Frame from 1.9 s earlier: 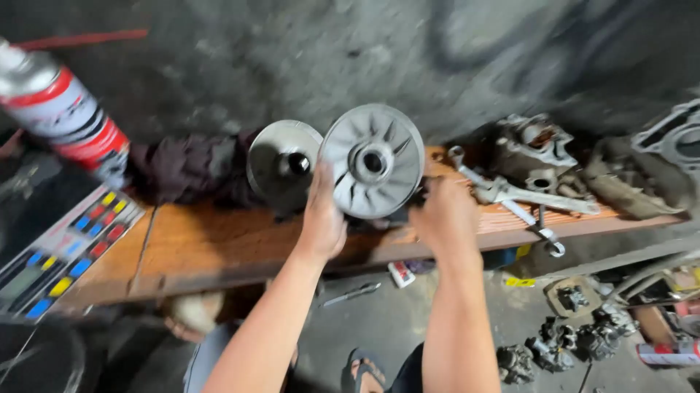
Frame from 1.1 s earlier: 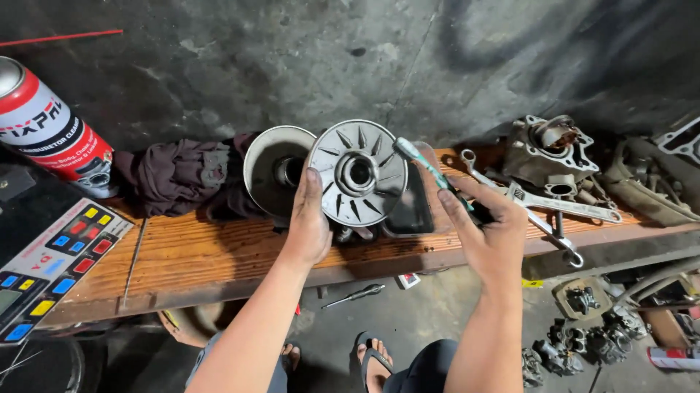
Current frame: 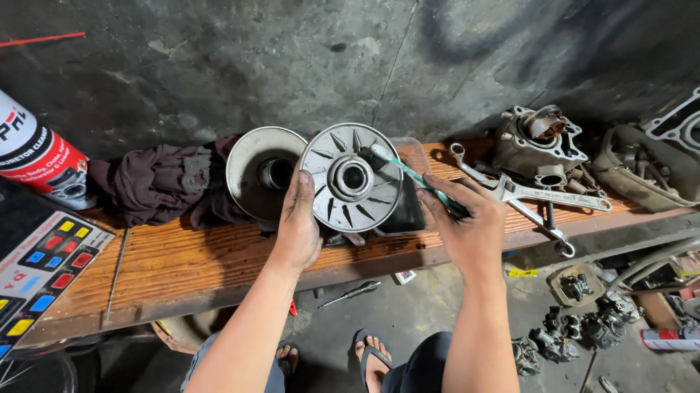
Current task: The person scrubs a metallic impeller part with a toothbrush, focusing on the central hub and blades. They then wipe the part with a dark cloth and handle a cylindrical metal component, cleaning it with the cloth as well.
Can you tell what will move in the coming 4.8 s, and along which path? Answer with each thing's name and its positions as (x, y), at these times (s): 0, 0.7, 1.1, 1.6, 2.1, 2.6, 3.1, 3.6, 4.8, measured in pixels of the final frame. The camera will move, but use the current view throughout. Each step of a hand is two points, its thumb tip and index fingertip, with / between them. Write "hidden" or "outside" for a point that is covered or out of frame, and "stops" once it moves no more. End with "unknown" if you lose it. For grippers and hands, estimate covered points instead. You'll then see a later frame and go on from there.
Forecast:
round silver finned impeller disc: (351, 177) (352, 181) (347, 179) (346, 182) (355, 185) (356, 189) (358, 191) (359, 192) (342, 173)
green and white toothbrush: (420, 180) (428, 175) (433, 179) (407, 202) (414, 181) (422, 186) (424, 186) (418, 183) (426, 148)
left hand: (303, 171)/(309, 142) (304, 176)/(309, 148) (313, 176)/(305, 144) (331, 194)/(317, 144) (332, 188)/(318, 143) (336, 189)/(321, 150) (335, 189)/(322, 154) (336, 190)/(319, 154) (339, 192)/(321, 165)
right hand: (417, 190)/(422, 180) (427, 185)/(430, 176) (429, 189)/(433, 179) (407, 217)/(407, 210) (415, 197)/(418, 185) (425, 199)/(428, 189) (430, 200)/(432, 190) (422, 196)/(423, 186) (438, 163)/(419, 191)

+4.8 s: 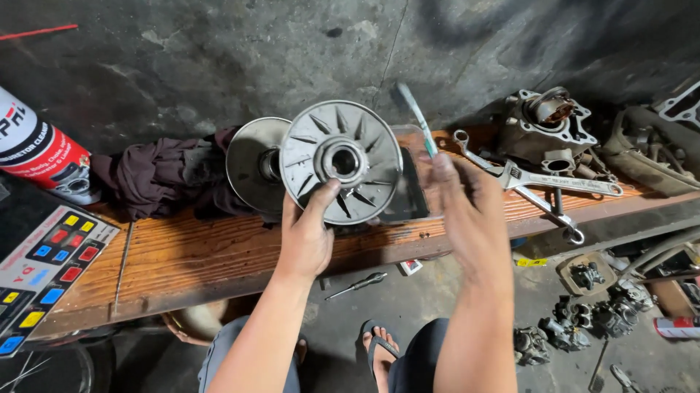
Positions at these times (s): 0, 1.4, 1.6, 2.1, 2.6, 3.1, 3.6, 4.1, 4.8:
round silver finned impeller disc: (341, 162) (367, 154) (365, 155) (363, 154) (367, 158) (371, 167) (371, 167) (370, 168) (378, 178)
green and white toothbrush: (425, 133) (445, 152) (430, 163) (435, 165) (436, 167) (433, 160) (436, 159) (440, 153) (432, 151)
left hand: (338, 180)/(319, 154) (364, 170)/(348, 138) (363, 169)/(346, 139) (363, 169)/(341, 140) (364, 172)/(348, 142) (359, 180)/(349, 156) (356, 189)/(344, 164) (357, 183)/(347, 160) (367, 183)/(352, 160)
right hand: (438, 148)/(419, 177) (465, 165)/(455, 152) (446, 177)/(439, 166) (454, 180)/(447, 168) (456, 182)/(448, 171) (453, 172)/(445, 163) (455, 173)/(449, 164) (457, 168)/(452, 158) (448, 167)/(443, 157)

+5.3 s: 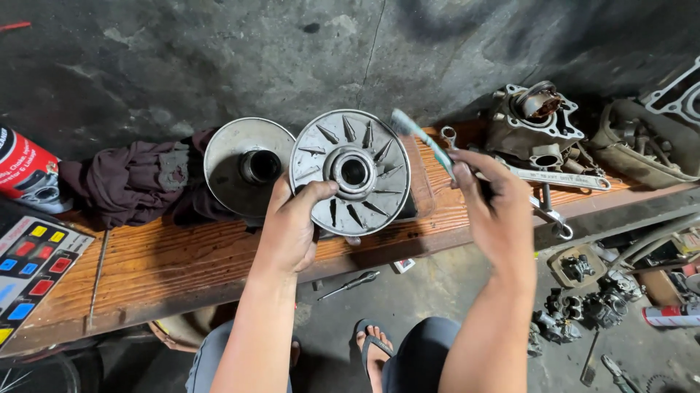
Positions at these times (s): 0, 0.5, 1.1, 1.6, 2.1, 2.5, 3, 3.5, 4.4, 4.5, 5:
round silver finned impeller disc: (350, 172) (360, 177) (330, 155) (332, 157) (346, 171) (354, 171) (356, 171) (362, 177) stops
green and white toothbrush: (434, 148) (426, 124) (438, 132) (408, 191) (429, 144) (416, 166) (421, 150) (424, 149) (413, 161) (412, 151) (418, 168)
left hand: (339, 184)/(322, 159) (340, 179)/(322, 162) (338, 184)/(329, 148) (338, 181)/(338, 158) (348, 191)/(339, 162) (356, 191)/(343, 163) (351, 194)/(334, 169) (360, 196)/(345, 167) (358, 196)/(343, 166) (363, 198)/(349, 167) (357, 195)/(343, 165)
right hand: (462, 167)/(448, 154) (401, 156)/(407, 169) (457, 156)/(444, 157) (411, 200)/(409, 193) (449, 169)/(446, 153) (435, 185)/(431, 171) (436, 170)/(433, 154) (437, 169)/(435, 153) (429, 176)/(426, 162) (425, 168)/(423, 153) (436, 183)/(435, 169)

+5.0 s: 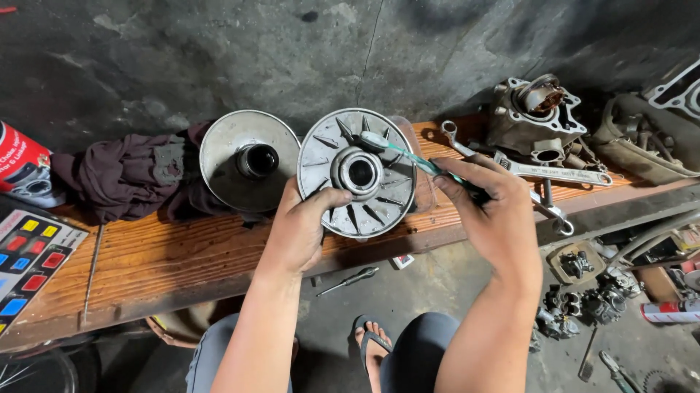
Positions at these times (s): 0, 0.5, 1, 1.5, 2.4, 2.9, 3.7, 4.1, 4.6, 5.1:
round silver finned impeller disc: (357, 172) (361, 175) (365, 172) (376, 150) (341, 151) (339, 157) (352, 163) (361, 171) (358, 171) (344, 160)
green and white toothbrush: (419, 162) (430, 151) (427, 128) (448, 105) (412, 192) (436, 146) (417, 160) (411, 138) (431, 146) (436, 154)
left hand: (357, 189)/(343, 159) (360, 187)/(343, 156) (359, 197)/(366, 164) (384, 183)/(375, 142) (344, 178)/(334, 148) (338, 175)/(329, 152) (352, 180)/(331, 157) (362, 190)/(344, 162) (359, 190)/(343, 163) (345, 180)/(334, 153)
right hand: (437, 177)/(436, 163) (444, 170)/(442, 155) (415, 154)/(414, 146) (417, 129)/(415, 139) (411, 195)/(410, 190) (457, 167)/(451, 158) (437, 177)/(436, 166) (425, 160)/(426, 143) (447, 169)/(450, 154) (450, 176)/(452, 162)

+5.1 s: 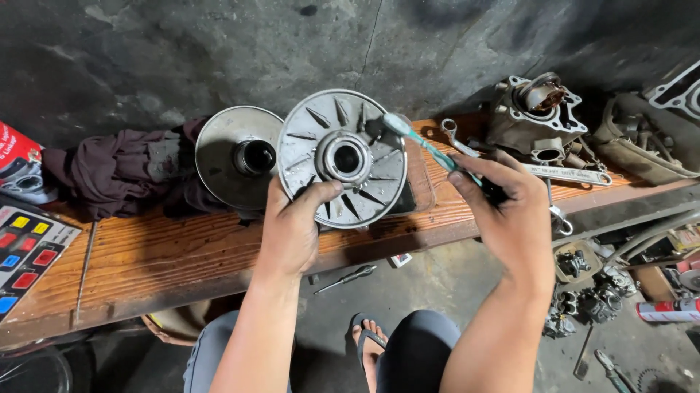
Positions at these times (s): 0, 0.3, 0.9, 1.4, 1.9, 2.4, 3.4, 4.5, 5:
round silver finned impeller disc: (342, 158) (358, 165) (350, 160) (381, 159) (379, 153) (359, 135) (338, 142) (351, 146) (354, 148)
green and white toothbrush: (435, 153) (431, 144) (444, 139) (447, 101) (451, 83) (446, 100) (435, 167) (421, 142) (424, 141)
left hand: (344, 178)/(332, 151) (360, 190)/(355, 165) (353, 185)/(342, 158) (371, 186)/(380, 140) (370, 176)/(376, 134) (365, 156)/(353, 135) (344, 158)/(334, 139) (357, 157)/(349, 143) (362, 163)/(355, 149)
right hand: (450, 175)/(452, 161) (448, 166)/(447, 152) (464, 158)/(457, 148) (423, 137)/(426, 114) (427, 112)/(423, 109) (412, 132)/(411, 149) (447, 173)/(437, 166) (435, 166)/(441, 161) (439, 164)/(444, 161)

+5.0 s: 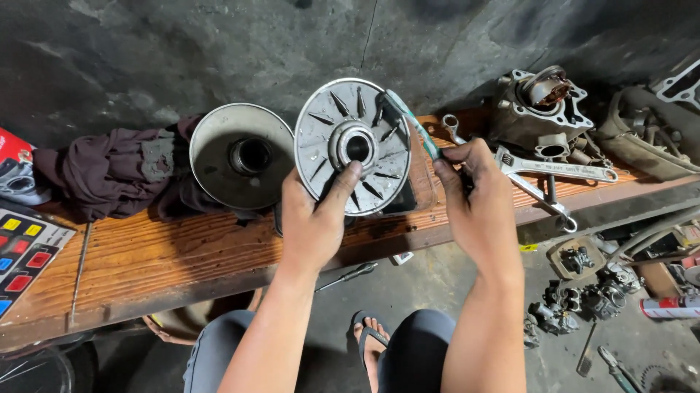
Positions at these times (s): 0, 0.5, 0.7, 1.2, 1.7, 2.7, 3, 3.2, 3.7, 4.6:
round silver finned impeller disc: (352, 146) (353, 151) (358, 153) (356, 149) (353, 148) (374, 166) (377, 167) (375, 166) (378, 178) (343, 138)
green and white toothbrush: (425, 138) (412, 157) (417, 141) (419, 142) (408, 140) (407, 146) (422, 140) (405, 155) (449, 122) (416, 179)
left hand: (360, 162)/(353, 147) (360, 160)/(353, 151) (366, 165)/(360, 157) (364, 158)/(356, 153) (363, 155)/(355, 157) (382, 175)/(376, 166) (388, 178)/(381, 171) (383, 176)/(380, 168) (376, 192)/(382, 175) (341, 159)/(329, 124)
right hand: (440, 162)/(446, 159) (426, 179)/(431, 173) (432, 166)/(438, 161) (433, 167)/(441, 162) (421, 165)/(426, 161) (417, 169)/(424, 165) (434, 164)/(442, 160) (419, 177)/(427, 169) (426, 149)/(427, 143) (414, 194)/(413, 184)

